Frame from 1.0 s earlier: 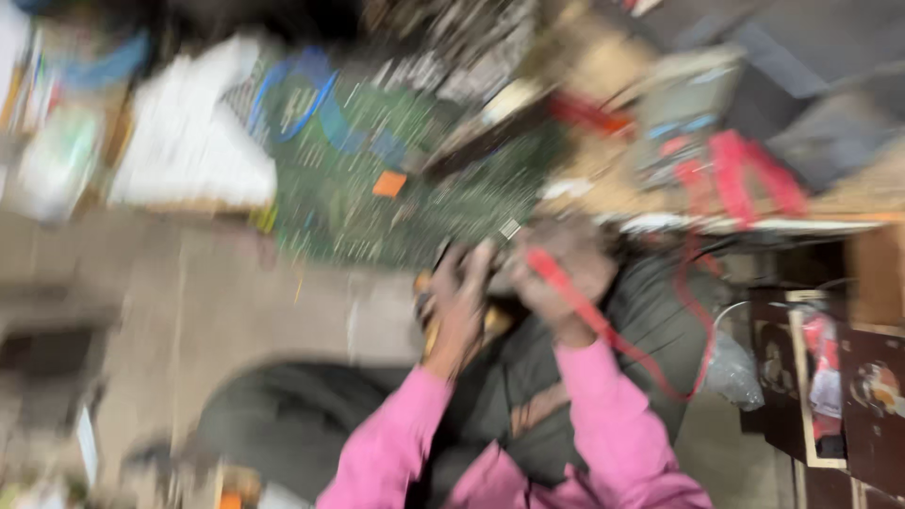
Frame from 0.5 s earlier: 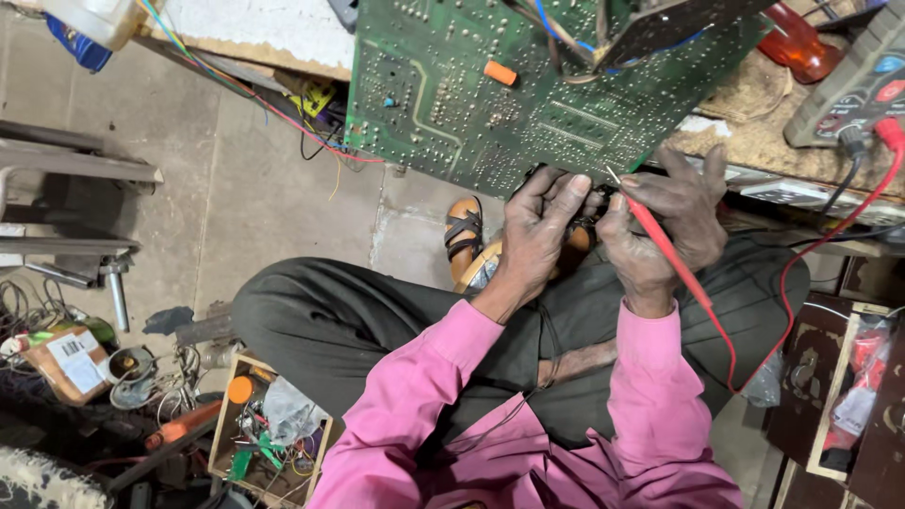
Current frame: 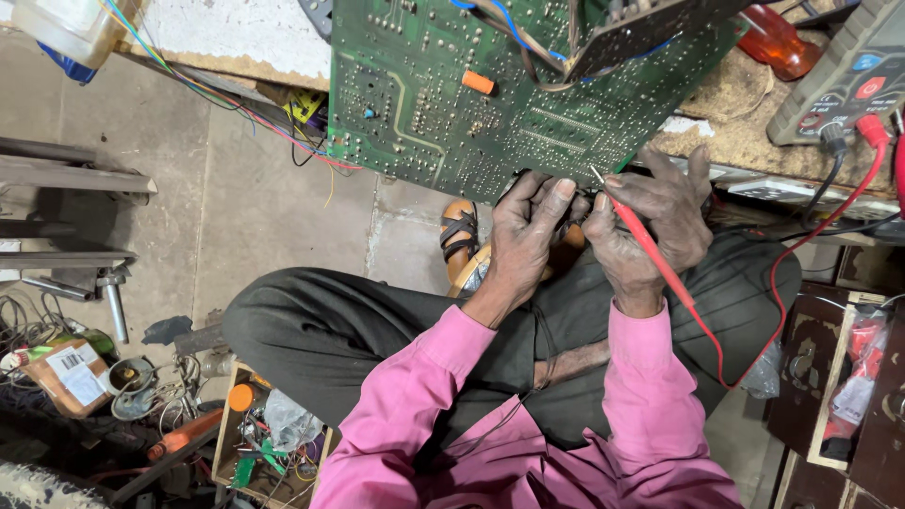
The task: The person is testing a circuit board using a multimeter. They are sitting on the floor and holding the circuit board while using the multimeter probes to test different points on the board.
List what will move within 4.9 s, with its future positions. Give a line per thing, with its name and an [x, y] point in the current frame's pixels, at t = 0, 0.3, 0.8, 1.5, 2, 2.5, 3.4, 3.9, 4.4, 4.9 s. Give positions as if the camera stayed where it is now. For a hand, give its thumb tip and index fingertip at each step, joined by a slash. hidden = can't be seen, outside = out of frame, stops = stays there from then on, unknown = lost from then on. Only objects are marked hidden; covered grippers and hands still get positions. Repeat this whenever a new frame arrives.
red multimeter probe: [649, 247] [638, 251] [628, 244] [628, 244] [655, 247] [640, 251] [615, 249] [618, 250] [640, 250] [643, 245]
black multimeter probe: [568, 219] [560, 213] [546, 204] [548, 205] [581, 206] [568, 212] [540, 206] [540, 206] [554, 207] [569, 208]
left hand: [564, 188]/[573, 176] [554, 188]/[560, 188] [540, 187]/[548, 187] [543, 187]/[554, 183] [566, 185]/[568, 171] [562, 187]/[568, 175] [535, 184]/[542, 177] [534, 185]/[541, 178] [554, 184]/[559, 175] [562, 186]/[568, 177]
right hand: [602, 178]/[610, 185] [594, 185]/[603, 187] [583, 187]/[600, 183] [584, 187]/[599, 185] [607, 180]/[615, 186] [589, 189]/[599, 190] [571, 193]/[580, 195] [572, 194]/[584, 194] [589, 187]/[602, 187] [590, 183]/[605, 185]

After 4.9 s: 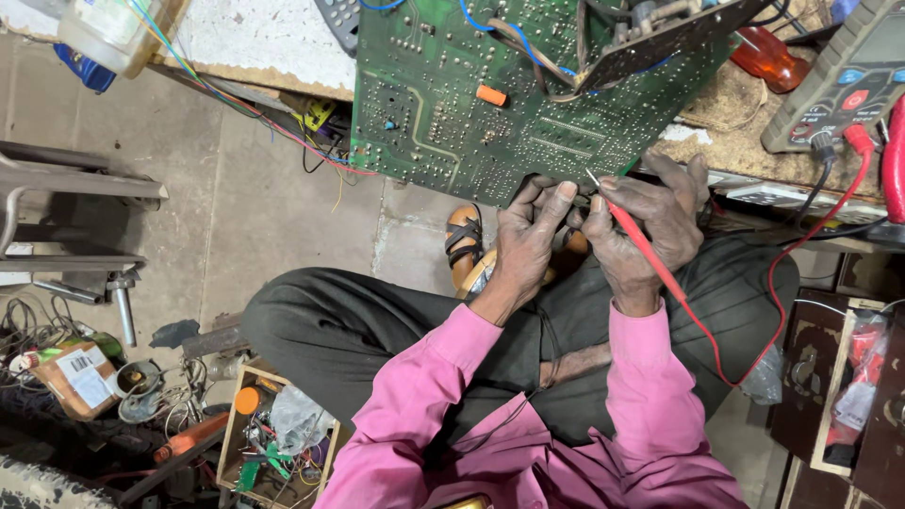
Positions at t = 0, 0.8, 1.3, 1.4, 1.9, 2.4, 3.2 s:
red multimeter probe: [643, 246] [636, 249] [635, 243] [631, 246] [623, 244] [624, 244] [641, 239]
black multimeter probe: [574, 212] [569, 210] [567, 209] [564, 208] [552, 206] [553, 205] [571, 210]
left hand: [567, 191]/[573, 183] [552, 188]/[558, 179] [558, 189]/[564, 183] [552, 190]/[559, 183] [546, 187]/[552, 176] [544, 188]/[549, 177] [572, 174]/[580, 154]
right hand: [593, 188]/[608, 190] [584, 192]/[607, 188] [587, 191]/[603, 191] [587, 191]/[601, 193] [574, 197]/[593, 188] [571, 198]/[589, 188] [591, 185]/[608, 179]

